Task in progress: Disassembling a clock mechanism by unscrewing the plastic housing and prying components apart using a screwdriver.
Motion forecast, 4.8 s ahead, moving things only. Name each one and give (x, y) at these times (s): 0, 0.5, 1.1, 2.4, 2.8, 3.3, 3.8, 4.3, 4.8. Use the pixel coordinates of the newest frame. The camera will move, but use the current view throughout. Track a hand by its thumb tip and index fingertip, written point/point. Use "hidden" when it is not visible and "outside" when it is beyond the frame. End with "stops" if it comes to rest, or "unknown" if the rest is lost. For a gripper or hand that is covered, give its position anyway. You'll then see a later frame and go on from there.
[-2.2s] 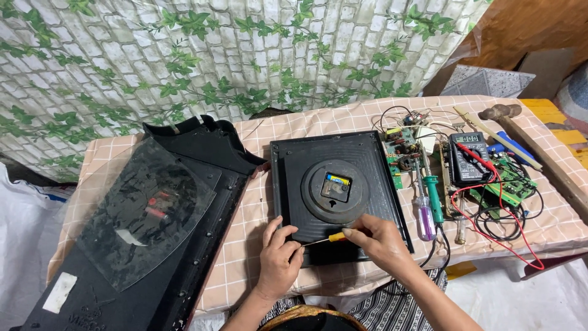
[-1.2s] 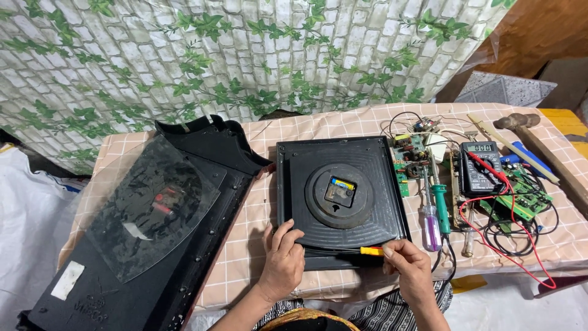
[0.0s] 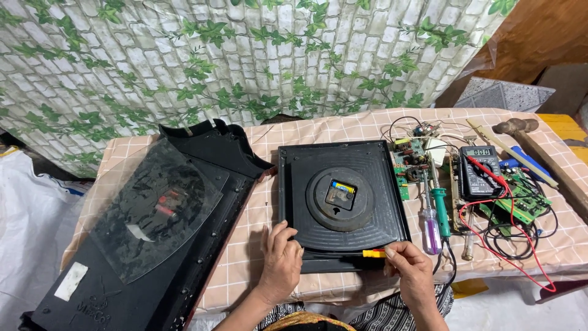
small yellow-handled screwdriver: (369, 253) (370, 252) (409, 237) (398, 196) (383, 185) (381, 176) (390, 178) (396, 183) (396, 186)
left hand: (298, 250)/(298, 254) (270, 201)/(269, 206) (280, 216)/(280, 209) (344, 192)/(344, 184) (344, 192)/(344, 184) (343, 193)/(343, 185) (344, 192)/(344, 184) (346, 193)/(348, 185) (350, 196)/(351, 189)
right hand: (388, 250)/(386, 252) (390, 250)/(388, 252) (424, 245)/(423, 241) (412, 201)/(411, 192) (388, 189)/(391, 184) (386, 172)/(386, 174) (402, 173)/(398, 176) (411, 176)/(406, 178) (412, 183)/(405, 181)

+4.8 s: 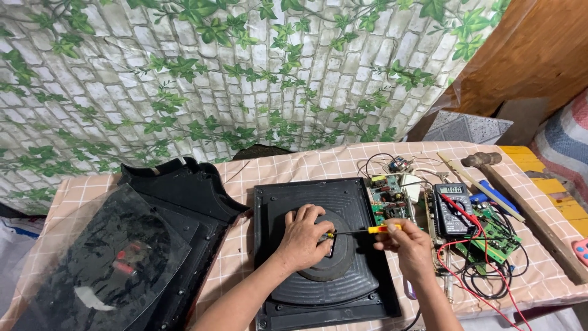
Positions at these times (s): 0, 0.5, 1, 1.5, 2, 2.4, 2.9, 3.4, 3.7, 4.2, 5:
small yellow-handled screwdriver: (375, 230) (365, 236) (363, 237) (369, 235) (375, 237) (375, 240) (375, 240) (370, 235) (374, 233) (370, 233) (377, 232)
right hand: (390, 228)/(384, 225) (372, 236)/(372, 239) (368, 236)/(370, 239) (381, 231)/(376, 233) (388, 233)/(386, 237) (388, 236)/(387, 240) (387, 239)/(384, 240) (380, 233)/(377, 233) (387, 229)/(382, 230) (379, 228)/(377, 234) (390, 229)/(385, 230)

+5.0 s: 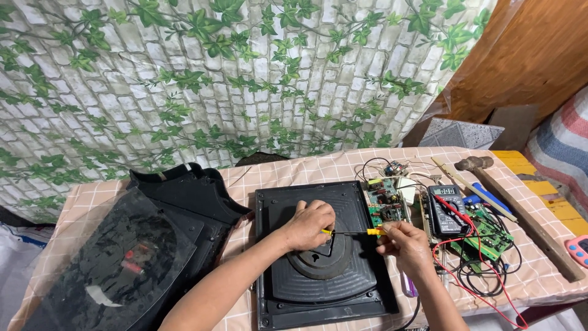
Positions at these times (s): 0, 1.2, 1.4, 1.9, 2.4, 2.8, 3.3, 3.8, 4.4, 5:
small yellow-handled screwdriver: (373, 232) (408, 258) (401, 258) (394, 258) (402, 264) (397, 258) (394, 255) (395, 254) (395, 252) (375, 248)
left hand: (327, 237)/(325, 234) (254, 241)/(253, 245) (254, 241)/(251, 249) (260, 245)/(252, 246) (260, 241)/(255, 240) (258, 240)/(257, 238) (264, 240)/(258, 232) (268, 242)/(265, 229) (276, 247)/(283, 237) (272, 255)/(284, 253)
right hand: (386, 228)/(381, 230) (414, 267)/(419, 266) (404, 265)/(408, 265) (394, 263)/(399, 269) (400, 274)/(396, 263) (395, 271)/(399, 261) (397, 272)/(388, 258) (394, 267)/(387, 255) (395, 259)/(397, 248) (374, 253)/(378, 239)

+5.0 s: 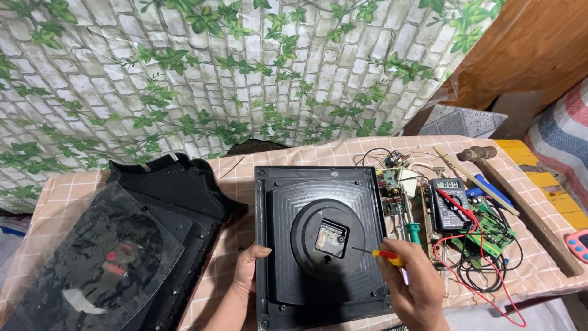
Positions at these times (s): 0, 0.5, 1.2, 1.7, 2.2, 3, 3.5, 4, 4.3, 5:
small yellow-handled screwdriver: (381, 255) (369, 255) (363, 265) (369, 267) (361, 273) (338, 287) (332, 294) (366, 302) (364, 301) (376, 313)
right hand: (380, 260)/(384, 245) (367, 260)/(371, 242) (360, 273)/(362, 261) (367, 273)/(372, 264) (365, 282)/(363, 274) (339, 319)/(339, 307) (328, 317)/(327, 320) (359, 304)/(351, 296) (358, 307)/(345, 300) (357, 316)/(359, 294)

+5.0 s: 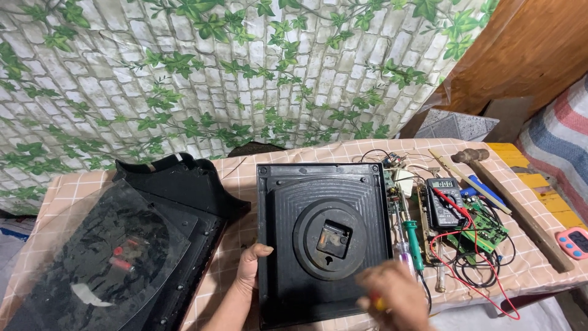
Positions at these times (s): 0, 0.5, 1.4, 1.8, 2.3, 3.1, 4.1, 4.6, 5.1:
small yellow-handled screwdriver: (376, 299) (351, 246) (356, 259) (355, 259) (371, 256) (385, 261) (412, 272) stops
left hand: (268, 251)/(283, 250) (273, 250)/(277, 249) (273, 249)/(274, 225) (276, 246)/(277, 230) (266, 237)/(271, 228) (279, 229)/(241, 205) (286, 227)/(271, 209) (331, 296)/(340, 211) (328, 282)/(343, 220)
right hand: (359, 301)/(359, 283) (332, 247)/(350, 218) (327, 274)/(357, 225) (326, 275)/(353, 225) (346, 271)/(358, 231) (375, 267)/(377, 251) (385, 273)/(387, 247) stops

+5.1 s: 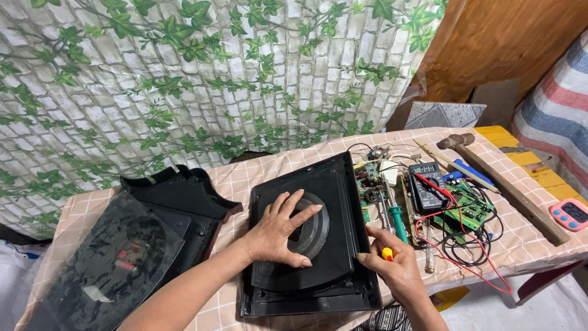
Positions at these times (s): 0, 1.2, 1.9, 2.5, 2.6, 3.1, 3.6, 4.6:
left hand: (308, 266)/(318, 207) (300, 268)/(321, 206) (307, 264)/(317, 202) (299, 269)/(320, 199) (300, 268)/(320, 202) (306, 262)/(315, 196) stops

